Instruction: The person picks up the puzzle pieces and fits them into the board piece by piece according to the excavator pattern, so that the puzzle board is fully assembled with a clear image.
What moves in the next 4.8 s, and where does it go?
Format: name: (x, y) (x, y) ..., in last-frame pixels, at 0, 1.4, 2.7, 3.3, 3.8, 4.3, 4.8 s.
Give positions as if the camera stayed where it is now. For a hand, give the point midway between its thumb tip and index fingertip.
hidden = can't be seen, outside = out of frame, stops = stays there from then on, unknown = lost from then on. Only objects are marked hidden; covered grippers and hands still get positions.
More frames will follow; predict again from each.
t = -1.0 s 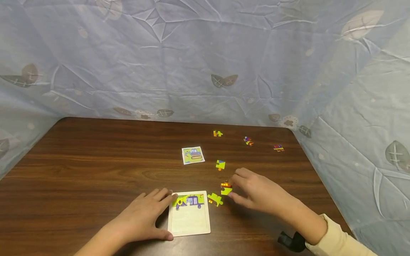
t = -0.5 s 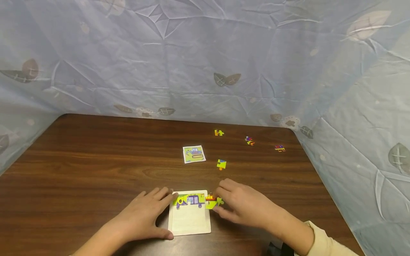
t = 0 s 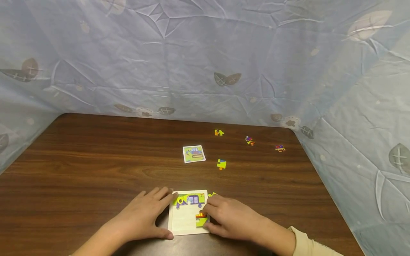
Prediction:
right hand: (205, 220) (205, 227) (204, 224) (199, 225) (221, 195) (281, 155) (281, 147)

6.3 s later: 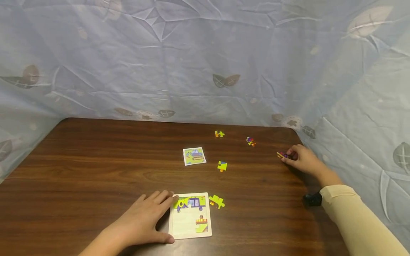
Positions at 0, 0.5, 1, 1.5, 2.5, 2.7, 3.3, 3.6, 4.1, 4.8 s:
purple and red puzzle piece with striped band: (283, 156) (284, 156) (291, 152) (294, 150) (236, 172) (224, 186) (202, 211) stops
right hand: (283, 157) (285, 158) (292, 155) (296, 153) (242, 175) (229, 187) (207, 211) (204, 213) stops

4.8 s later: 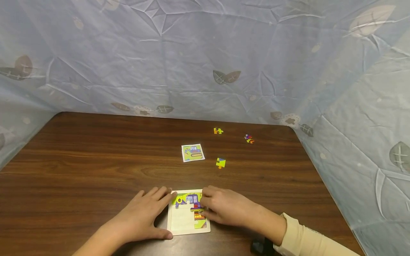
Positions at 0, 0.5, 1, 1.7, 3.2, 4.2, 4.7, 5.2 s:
right hand: (202, 211) (202, 211) (196, 211) (198, 215) (243, 151) (250, 141) (251, 143) (253, 145)

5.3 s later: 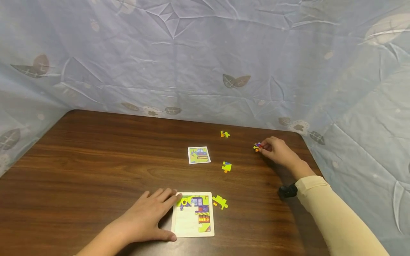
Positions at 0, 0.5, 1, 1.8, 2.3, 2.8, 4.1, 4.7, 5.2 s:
purple, red and green center puzzle piece: (258, 147) (262, 142) (257, 145) (220, 177) (201, 205) (194, 212) stops
right hand: (260, 148) (264, 145) (259, 148) (223, 179) (206, 204) (197, 213) (195, 218) (199, 209) (220, 197)

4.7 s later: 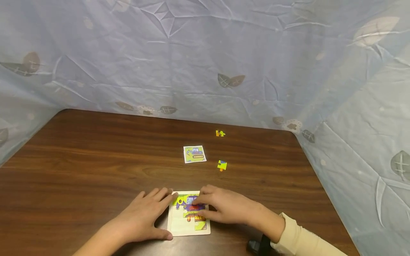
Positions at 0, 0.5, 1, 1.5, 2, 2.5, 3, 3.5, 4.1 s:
long lime green puzzle piece with orange tab: hidden (216, 199) (221, 196) (225, 197) (227, 196) (228, 193) (232, 188) (223, 199) (195, 217)
right hand: (195, 208) (216, 196) (223, 198) (224, 194) (228, 196) (230, 193) (235, 189) (226, 199) (200, 217)

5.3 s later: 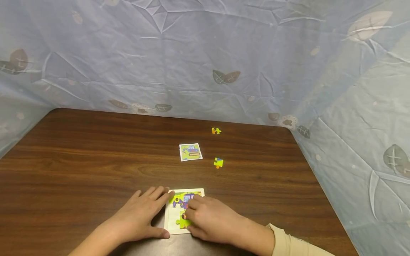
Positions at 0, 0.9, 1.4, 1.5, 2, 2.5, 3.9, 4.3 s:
small green puzzle piece with orange end: (217, 131) (217, 131) (217, 131) (217, 131) (217, 131) (217, 131) (219, 139) (220, 139)
right hand: (189, 223) (187, 225) (186, 221) (188, 209) (217, 143) (219, 131) (220, 140) (221, 141)

